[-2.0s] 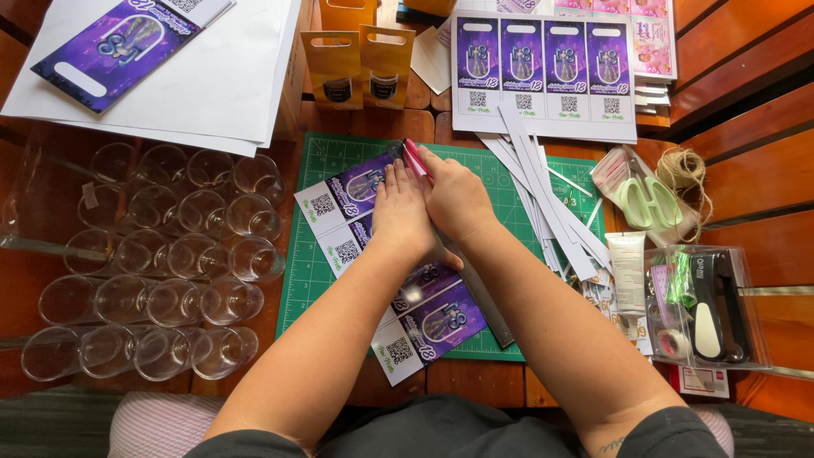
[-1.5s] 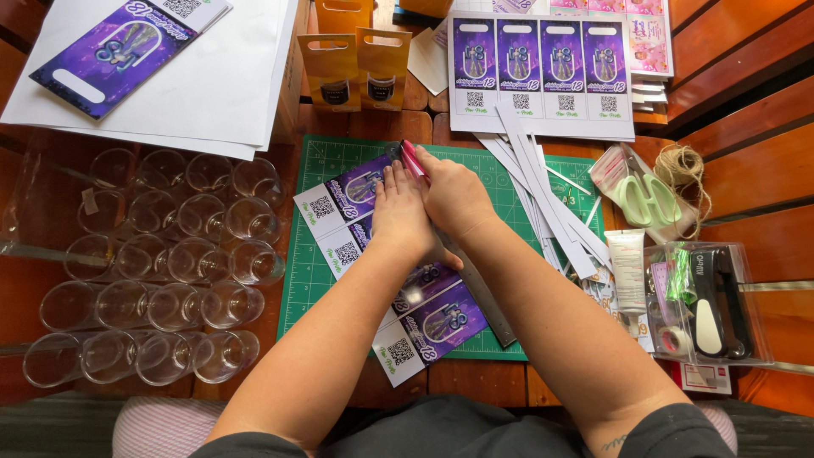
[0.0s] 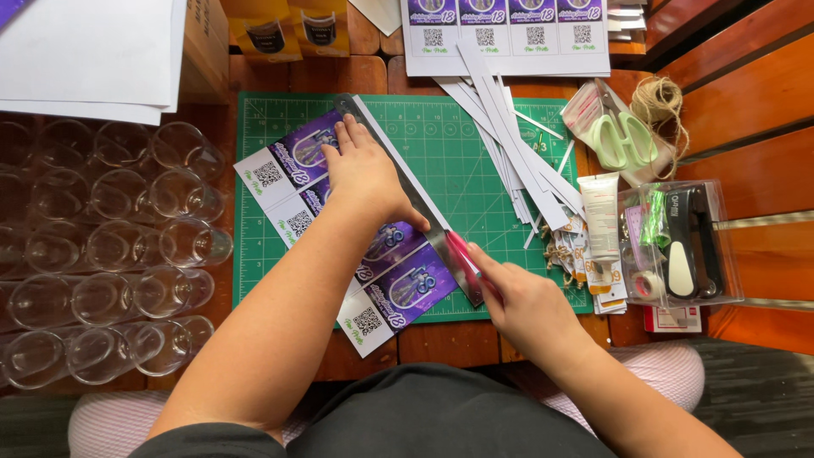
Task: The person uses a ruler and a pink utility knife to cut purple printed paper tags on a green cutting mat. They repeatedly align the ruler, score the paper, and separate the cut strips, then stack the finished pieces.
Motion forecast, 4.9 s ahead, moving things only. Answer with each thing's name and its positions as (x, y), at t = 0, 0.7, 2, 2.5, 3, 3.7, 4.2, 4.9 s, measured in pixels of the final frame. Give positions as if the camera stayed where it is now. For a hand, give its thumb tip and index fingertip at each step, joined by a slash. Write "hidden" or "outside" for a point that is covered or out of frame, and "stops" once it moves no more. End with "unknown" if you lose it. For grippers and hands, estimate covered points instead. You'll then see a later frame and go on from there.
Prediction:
pink utility knife: (463, 258) (499, 298) (537, 146) (466, 266) (488, 255) (582, 268) (495, 277) (476, 284)
metal ruler: (412, 201) hidden (416, 205) (405, 192) (417, 199) (524, 158) (429, 187) (410, 202)
sheet of purple printed tags: (346, 233) hidden (348, 230) (355, 230) (359, 227) (352, 171) (354, 209) (340, 212)
long white paper strip: (412, 178) (412, 178) (515, 123) hidden hidden hidden hidden hidden
right hand: (485, 286)/(467, 249) (523, 342)/(509, 296) (532, 169)/(538, 170) (459, 294)/(475, 262) (480, 283)/(484, 275) (545, 296)/(548, 258) (476, 296)/(485, 266) (469, 298)/(473, 265)

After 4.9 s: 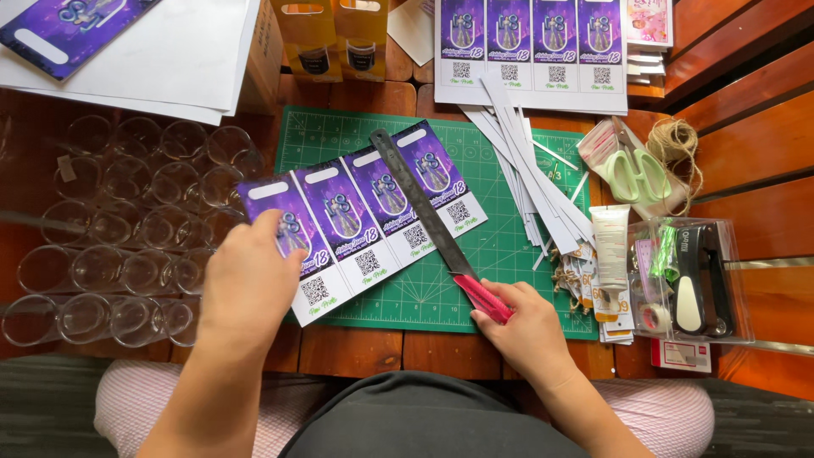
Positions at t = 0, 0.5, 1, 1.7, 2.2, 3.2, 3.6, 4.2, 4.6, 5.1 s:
pink utility knife: (483, 300) (483, 301) (475, 307) (470, 318) stops
left hand: (300, 252)/(277, 217) (424, 204)/(399, 149) (427, 232)/(388, 156) stops
right hand: (475, 313)/(483, 283) (474, 315)/(482, 283) (471, 316)/(478, 285) (468, 322)/(472, 287) (471, 329)/(471, 288) stops

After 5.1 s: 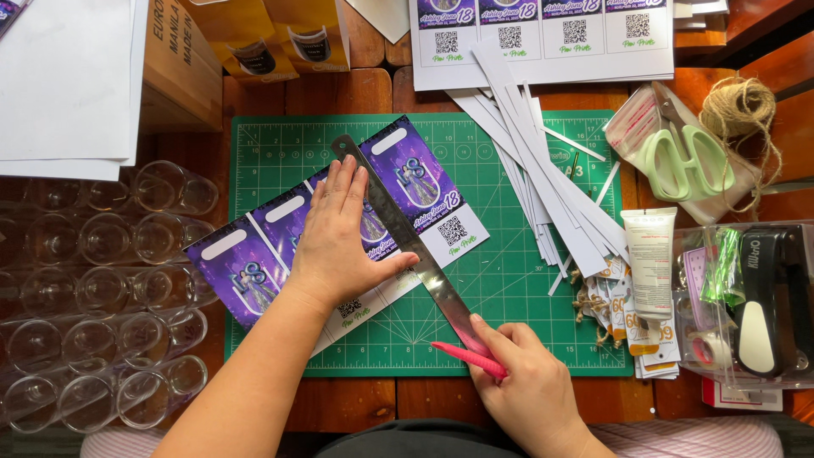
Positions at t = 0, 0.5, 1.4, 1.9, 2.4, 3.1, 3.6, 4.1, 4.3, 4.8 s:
pink utility knife: (469, 359) (506, 324) (371, 163) (368, 167) (403, 229) (484, 318) (486, 196) (473, 193) (474, 186) (517, 93)
metal ruler: (412, 248) (420, 259) (415, 260) (412, 262) (412, 255) (419, 257) (420, 263) stops
sheet of purple printed tags: (337, 238) (338, 236) (344, 236) (342, 238) (338, 238) (342, 238) (310, 262) stops
single purple tag: hidden hidden hidden hidden hidden hidden (430, 185) (424, 185) (424, 187) (439, 83)
left hand: (416, 260)/(362, 168) (423, 261)/(360, 164) (401, 246)/(362, 167) (399, 254)/(362, 165) (413, 261)/(358, 168) (423, 261)/(358, 161) (418, 266)/(358, 169) stops
right hand: (477, 367)/(474, 318) (491, 345)/(491, 295) (380, 193)/(369, 152) (380, 193)/(367, 151) (416, 257)/(399, 208) (499, 347)/(477, 299) (453, 248)/(489, 219) (437, 251)/(478, 221) (441, 245)/(469, 219) (455, 144)/(503, 107)

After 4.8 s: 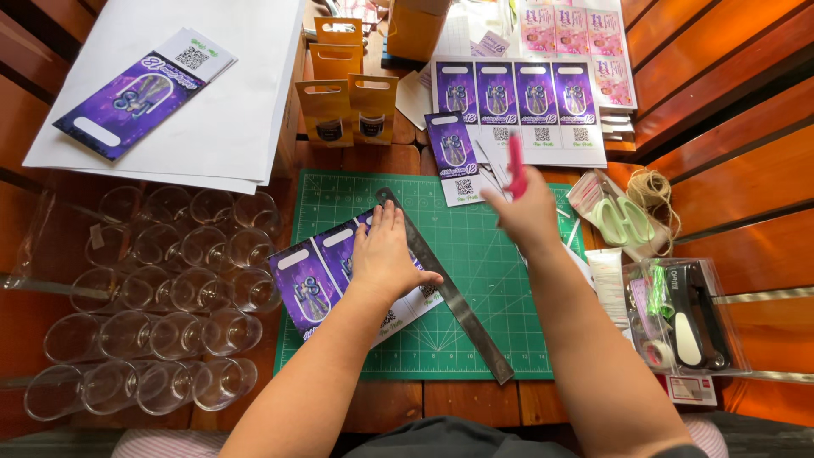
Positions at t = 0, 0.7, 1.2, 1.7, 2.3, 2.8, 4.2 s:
pink utility knife: (515, 165) (489, 313) (529, 313) (496, 322) (490, 327) (485, 328) (485, 335)
metal ruler: (444, 285) (435, 275) (458, 257) (447, 266) (444, 256) stops
sheet of purple printed tags: (355, 280) (356, 286) (396, 281) (391, 281) (380, 282) stops
left hand: (444, 283)/(397, 211) (400, 264)/(356, 211) (409, 219)/(407, 208) (441, 250)/(425, 211) (449, 276)/(413, 210) (452, 277)/(415, 207) (450, 270)/(417, 207)
right hand: (474, 195)/(504, 175) (485, 350)/(489, 332) (513, 338)/(511, 316) (487, 347)/(495, 318) stops

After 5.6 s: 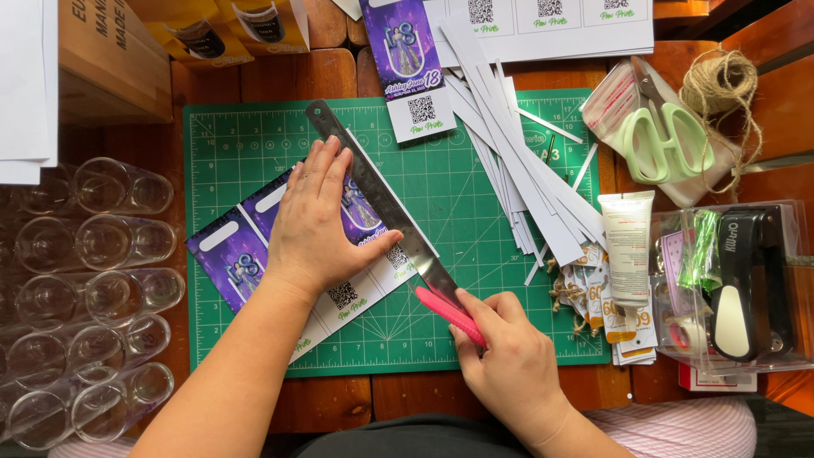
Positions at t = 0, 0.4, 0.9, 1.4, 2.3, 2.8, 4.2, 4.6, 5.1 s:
pink utility knife: (450, 316) (451, 315) (449, 315) (448, 313) (470, 262) (362, 143) (433, 261) (480, 304) (445, 210)
metal ruler: (390, 212) (392, 213) (391, 214) (391, 212) (400, 227) (400, 236) (391, 224) (401, 229) (395, 223)
right hand: (457, 332)/(461, 292) (456, 331)/(461, 293) (457, 332)/(459, 293) (458, 331)/(460, 292) (459, 286)/(462, 255) (368, 168)/(362, 129) (450, 289)/(436, 245) (489, 332)/(479, 287) (430, 247)/(446, 238)

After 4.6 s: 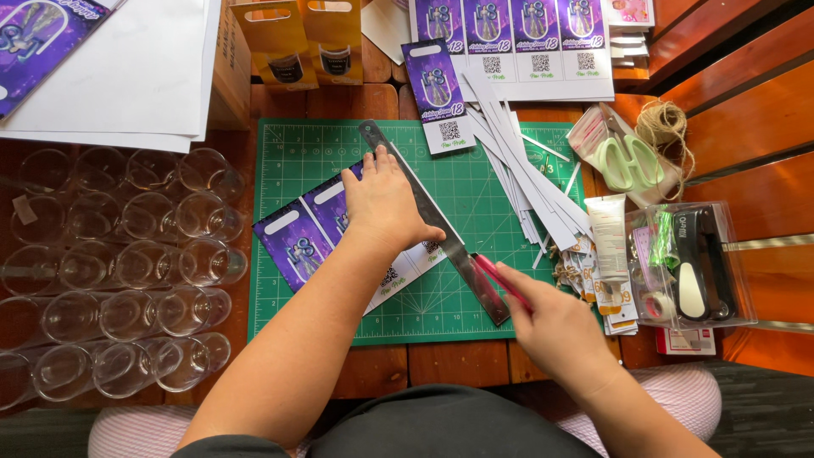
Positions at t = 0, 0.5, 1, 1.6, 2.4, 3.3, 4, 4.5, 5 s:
pink utility knife: (500, 280) (467, 209) (458, 205) (577, 186) (486, 259) (498, 277) (467, 292) (463, 298) (459, 302)
metal ruler: (434, 221) (430, 216) (433, 219) (436, 225) (428, 219) (423, 217) (415, 220) stops
sheet of purple printed tags: (350, 242) (352, 242) (353, 242) (350, 245) (353, 247) (386, 213) stops
thin white paper sliver: (427, 195) (427, 195) (429, 200) (545, 148) hidden hidden hidden hidden hidden
left hand: (449, 241)/(390, 153) (443, 238)/(390, 159) (444, 235)/(390, 159) (447, 241)/(390, 159) (377, 226)/(336, 171) (368, 158)/(358, 135) (418, 224)/(379, 164) (421, 229)/(380, 157) (421, 228)/(380, 155)
right hand: (509, 301)/(498, 268) (455, 239)/(467, 233) (460, 233)/(463, 233) (566, 218)/(578, 195) (484, 295)/(485, 278) (475, 311)/(484, 281) (465, 312)/(471, 280) stops

